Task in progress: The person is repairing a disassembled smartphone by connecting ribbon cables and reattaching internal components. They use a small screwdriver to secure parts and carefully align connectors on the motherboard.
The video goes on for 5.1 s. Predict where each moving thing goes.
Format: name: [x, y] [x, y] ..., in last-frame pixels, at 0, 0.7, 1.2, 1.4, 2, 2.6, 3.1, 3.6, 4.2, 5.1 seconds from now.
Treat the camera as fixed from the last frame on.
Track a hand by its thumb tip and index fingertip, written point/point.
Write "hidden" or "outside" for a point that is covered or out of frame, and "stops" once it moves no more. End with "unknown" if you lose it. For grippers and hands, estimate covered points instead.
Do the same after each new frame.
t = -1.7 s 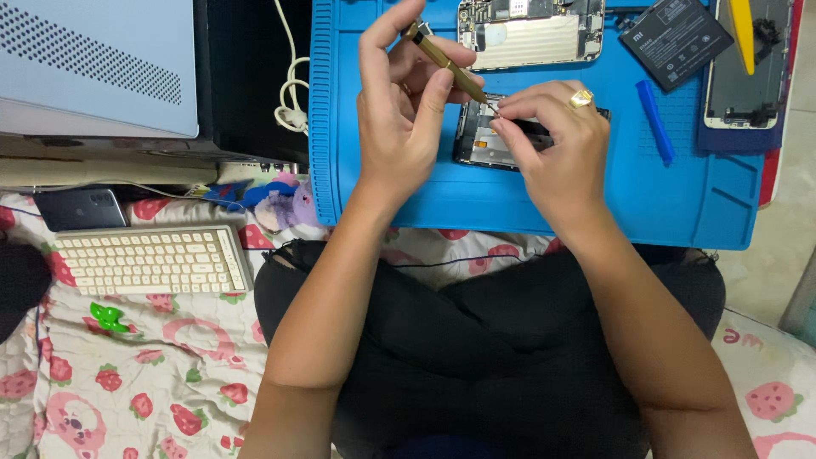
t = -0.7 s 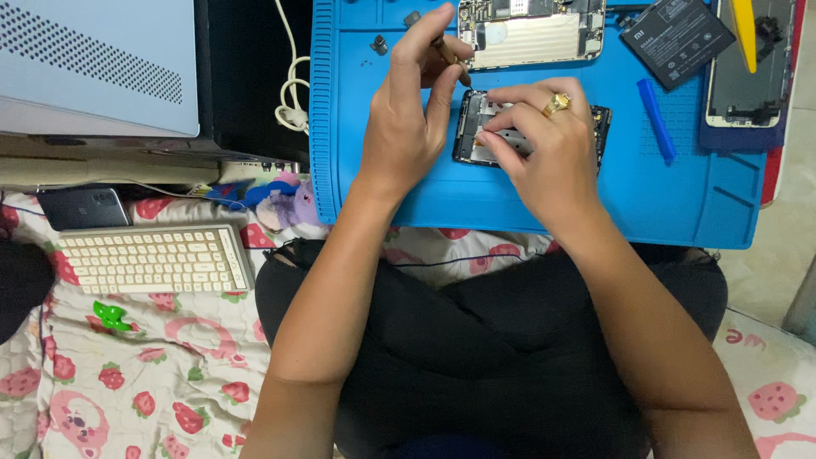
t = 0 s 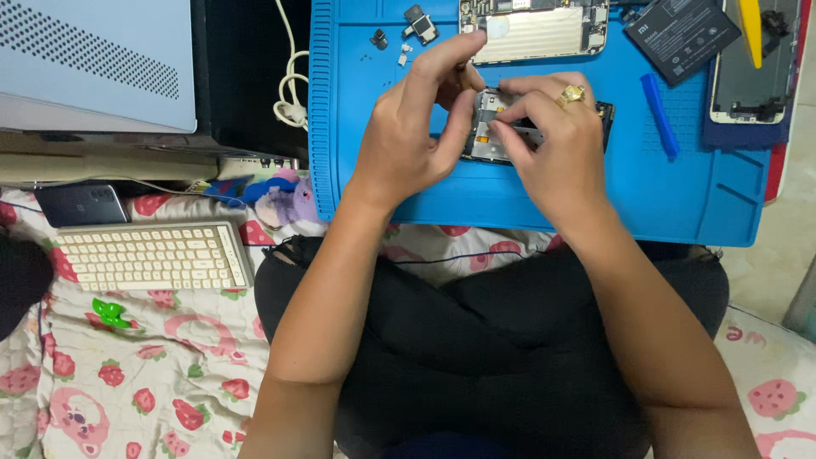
small gold screwdriver: [464, 77] [473, 83] [484, 101] [480, 102] [485, 106] [487, 100] [467, 93] [465, 83] [472, 85] [455, 64]
left hand: [473, 94]/[476, 44] [478, 101]/[488, 57] [481, 108]/[507, 76] [486, 105]/[492, 84] [472, 94]/[500, 74] [497, 104]/[501, 89] [480, 99]/[491, 74] [450, 72]/[433, 30] [457, 76]/[445, 36] [452, 63]/[447, 31]
right hand: [492, 118]/[506, 121] [494, 120]/[505, 123] [499, 116]/[510, 120] [496, 117]/[509, 121] [500, 109]/[506, 111] [492, 116]/[507, 117] [491, 112]/[511, 117] [490, 112]/[508, 117] [492, 114]/[510, 119] [471, 135]/[487, 102]

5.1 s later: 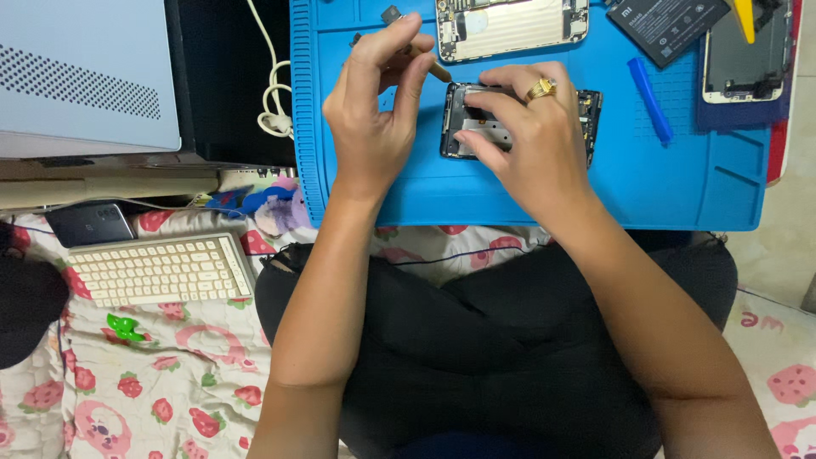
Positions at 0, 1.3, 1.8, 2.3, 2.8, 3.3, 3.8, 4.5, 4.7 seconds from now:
small gold screwdriver: [427, 62] [454, 63] [449, 71] [455, 58] [457, 63] [451, 60] [335, 52] [343, 55] [346, 55]
left hand: [425, 61]/[414, 29] [449, 52]/[475, 22] [462, 51]/[472, 11] [469, 51]/[477, 13] [476, 64]/[480, 15] [464, 59]/[463, 13] [324, 32]/[305, 17] [341, 42]/[337, 37] [341, 39]/[334, 32]
right hand: [457, 132]/[470, 98] [454, 135]/[465, 85] [457, 137]/[467, 84] [456, 136]/[465, 87] [457, 133]/[469, 89] [456, 138]/[466, 88] [457, 136]/[458, 83] [489, 106]/[468, 83] [492, 103]/[471, 79]

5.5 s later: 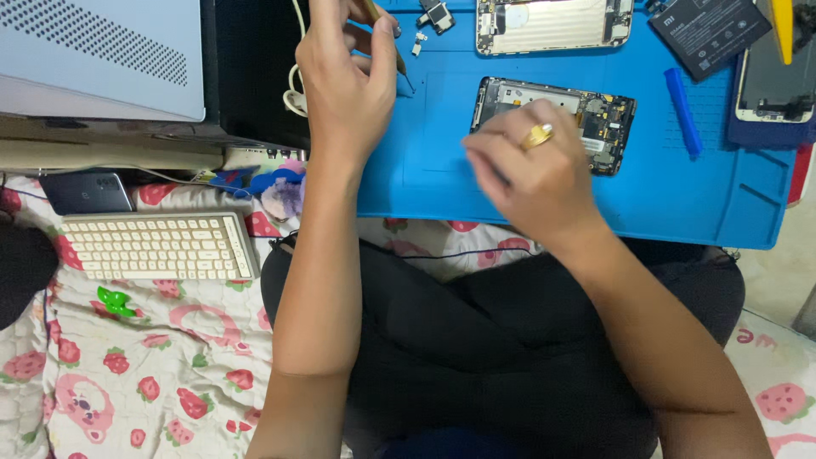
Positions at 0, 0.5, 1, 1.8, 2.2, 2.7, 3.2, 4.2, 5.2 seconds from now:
small gold screwdriver: [388, 41] [389, 37] [370, 33] [457, 48] [460, 52] [472, 54] [462, 82] [477, 101] [468, 92]
left hand: [383, 20]/[375, 5] [381, 17]/[375, 5] [354, 10]/[353, 1] [451, 42]/outside [459, 45]/outside [472, 53]/outside [471, 78]/[464, 44] [475, 82]/[472, 49] [483, 91]/[485, 65]
right hand: [468, 144]/[470, 138] [509, 106]/[503, 96] [509, 107]/[503, 94] [502, 105]/[515, 101] [510, 98]/[517, 108] [510, 102]/[516, 109] [490, 155]/[504, 91] [484, 150]/[501, 113] [484, 151]/[501, 114]

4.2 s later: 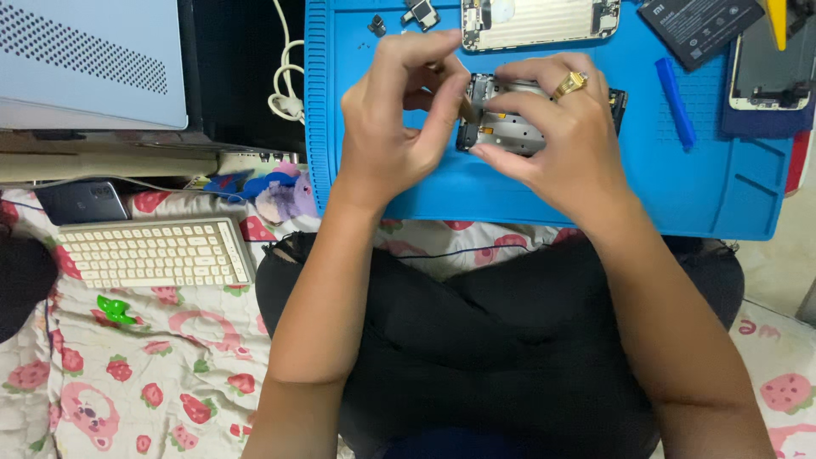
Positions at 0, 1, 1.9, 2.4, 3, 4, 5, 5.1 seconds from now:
small gold screwdriver: [462, 97] [452, 88] [469, 109] [474, 99] [469, 107] [440, 73] [452, 81] [445, 77]
left hand: [459, 78]/[453, 44] [468, 86]/[467, 60] [498, 102]/[501, 89] [476, 98]/[501, 86] [486, 117]/[505, 105] [430, 50]/[414, 14] [441, 54]/[424, 25] [432, 49]/[414, 20]
right hand: [475, 146]/[490, 108] [476, 147]/[490, 109] [476, 142]/[488, 101] [475, 146]/[491, 105] [474, 139]/[496, 109] [471, 127]/[484, 103] [486, 119]/[497, 125] [487, 117]/[495, 124]

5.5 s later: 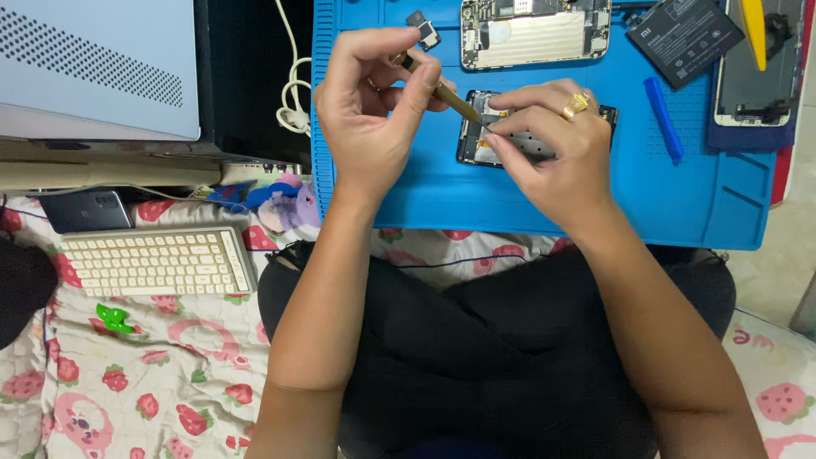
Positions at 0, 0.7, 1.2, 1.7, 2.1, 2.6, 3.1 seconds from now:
small gold screwdriver: [447, 94] [451, 96] [452, 102] [461, 108] [475, 107] [481, 101] [474, 108]
left hand: [430, 70]/[413, 41] [438, 73]/[419, 44] [445, 82]/[437, 61] [465, 94]/[469, 86] [476, 100]/[483, 92] [490, 103]/[498, 83] [470, 99]/[492, 85]
right hand: [486, 127]/[495, 135] [485, 130]/[496, 138] [473, 143]/[486, 114] [468, 161]/[481, 121] stops

